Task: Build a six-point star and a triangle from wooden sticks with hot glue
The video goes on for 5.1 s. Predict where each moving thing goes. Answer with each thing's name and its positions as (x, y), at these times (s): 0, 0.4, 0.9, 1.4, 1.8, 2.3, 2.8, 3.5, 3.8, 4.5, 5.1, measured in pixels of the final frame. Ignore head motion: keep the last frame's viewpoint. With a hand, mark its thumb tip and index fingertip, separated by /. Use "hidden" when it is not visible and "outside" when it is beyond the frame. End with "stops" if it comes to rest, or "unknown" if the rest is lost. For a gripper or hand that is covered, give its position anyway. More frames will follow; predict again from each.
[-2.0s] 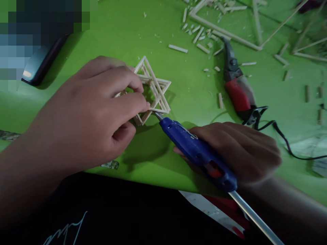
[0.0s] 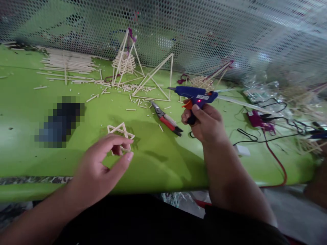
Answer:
blue hot glue gun: (197, 96) (183, 116) (175, 123) (174, 123) (203, 94) (190, 102) (181, 106) (171, 112) stops
left hand: (128, 153)/(131, 144) (184, 152)/(171, 136) (181, 158)/(173, 140) (177, 156)/(171, 141) (185, 206)/(190, 152) outside (120, 211)/(151, 195) (119, 163)/(107, 114) (122, 168)/(113, 131) (120, 174)/(121, 145) (120, 174)/(122, 146)
right hand: (190, 104)/(188, 107) (185, 129)/(179, 125) (182, 139)/(174, 134) (177, 137)/(171, 133) (197, 105)/(193, 107) (184, 106)/(187, 109) unknown

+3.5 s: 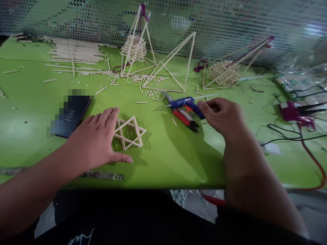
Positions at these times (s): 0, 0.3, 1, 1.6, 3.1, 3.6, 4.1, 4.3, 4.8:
six-point wooden stick star: (129, 133) (130, 133) (130, 132) (131, 132) (129, 133) (126, 146) (122, 134) stops
left hand: (130, 158)/(117, 107) (134, 164)/(124, 125) (132, 169)/(132, 140) (131, 169)/(133, 141) (117, 151)/(112, 113) (119, 150)/(123, 138) (112, 138)/(118, 128) (112, 139)/(118, 129) (110, 138)/(118, 129)
right hand: (195, 102)/(203, 109) (186, 120)/(183, 118) (141, 131)/(131, 125) (141, 134)/(129, 127) (137, 143)/(131, 121) (141, 153)/(131, 130) (133, 143)/(134, 142) stops

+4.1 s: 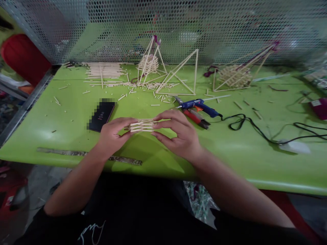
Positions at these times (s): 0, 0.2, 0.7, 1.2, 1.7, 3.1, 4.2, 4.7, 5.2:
six-point wooden stick star: (142, 126) (143, 126) (143, 126) (144, 127) (143, 128) (94, 97) (88, 100) stops
left hand: (134, 131)/(140, 122) (134, 131)/(140, 122) (132, 130)/(139, 122) (133, 131)/(141, 123) (133, 131)/(141, 123) (89, 102)/(92, 97) (84, 103)/(89, 99) (88, 104)/(92, 100) (86, 101)/(91, 97)
right hand: (151, 131)/(152, 129) (152, 131)/(152, 129) (152, 132)/(153, 130) (158, 126)/(156, 124) (157, 125)/(152, 124) (125, 107)/(121, 108) unknown

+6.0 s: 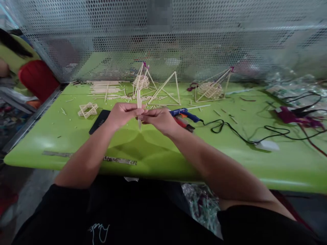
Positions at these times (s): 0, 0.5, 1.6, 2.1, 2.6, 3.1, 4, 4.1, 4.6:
red-handled pruning shears: (182, 123) (182, 123) (182, 123) (182, 123) (182, 123) (169, 110) (180, 109) (182, 102) (171, 100)
single wooden stick: (139, 108) (140, 113) (132, 110) (132, 110) (120, 102) (130, 105) (133, 101) (133, 101) (140, 90)
pair of wooden sticks: (140, 109) (148, 115) (138, 112) (138, 112) (143, 105) (148, 120) stops
left hand: (146, 111)/(144, 110) (146, 116)/(144, 112) (138, 108)/(136, 104) (138, 108)/(134, 104) (127, 99)/(124, 99) (133, 110)/(134, 102) (139, 108)/(136, 109) (139, 108)/(136, 110) (143, 110)/(138, 115)
right hand: (134, 118)/(138, 119) (146, 123)/(144, 124) (135, 135)/(138, 134) (135, 134)/(138, 134) (141, 125)/(144, 128) (169, 118)/(170, 121) (191, 111)/(194, 118) (192, 107)/(189, 111) (182, 104)/(165, 112)

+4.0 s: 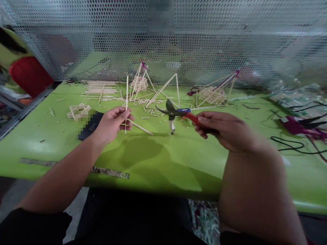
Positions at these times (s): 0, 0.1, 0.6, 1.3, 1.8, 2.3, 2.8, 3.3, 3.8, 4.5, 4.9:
red-handled pruning shears: (179, 114) (182, 107) (169, 103) (160, 119) (156, 126) (157, 126) (154, 128) (157, 125) (164, 121) (160, 126) (160, 126)
single wooden stick: (127, 104) (126, 103) (134, 92) (132, 99) (136, 106) (139, 109) (141, 110) (129, 119) (125, 114) (135, 120) (135, 120)
left hand: (133, 112)/(130, 113) (133, 112)/(130, 114) (137, 116)/(131, 120) (133, 113)/(134, 118) (136, 117)/(136, 124) (136, 120)/(138, 127) (136, 121)/(137, 128) (135, 119)/(135, 125) (127, 110)/(128, 113) (138, 125)/(137, 119) (137, 127)/(136, 121)
right hand: (192, 119)/(194, 126) (193, 114)/(190, 118) (182, 110)/(163, 118) (163, 135)/(159, 130) (161, 138)/(156, 136) (161, 138)/(155, 136) (151, 136)/(159, 140) (152, 130)/(161, 137) (154, 130)/(159, 132) (153, 133)/(161, 137) (151, 130)/(165, 137)

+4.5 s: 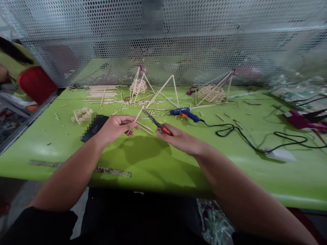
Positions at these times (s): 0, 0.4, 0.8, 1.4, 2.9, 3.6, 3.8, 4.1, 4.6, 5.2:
six-point wooden stick star: (82, 115) (82, 115) (82, 115) (82, 116) (135, 144) stops
red-handled pruning shears: (158, 125) (159, 125) (159, 122) (162, 124) (164, 122) (157, 136) (156, 133) (159, 129) (150, 136) (146, 140)
single wooden stick: (135, 120) (136, 121) (133, 123) hidden (119, 138) (130, 152) (131, 148) (132, 145) (132, 149) (132, 149)
left hand: (138, 125)/(138, 120) (138, 127)/(137, 122) (134, 126)/(134, 123) (83, 118)/(81, 117) (117, 140)/(119, 138) (124, 156)/(126, 154) (128, 154)/(132, 152) (128, 147)/(135, 149) (127, 148)/(130, 142) (121, 147)/(124, 143)
right hand: (154, 132)/(161, 136) (152, 130)/(165, 136) (150, 126)/(167, 136) (163, 129)/(168, 126) (160, 131)/(168, 135) (145, 142)/(147, 145) (145, 143)/(151, 143) (147, 145)/(156, 141) (144, 154)/(150, 149) (141, 157)/(147, 152)

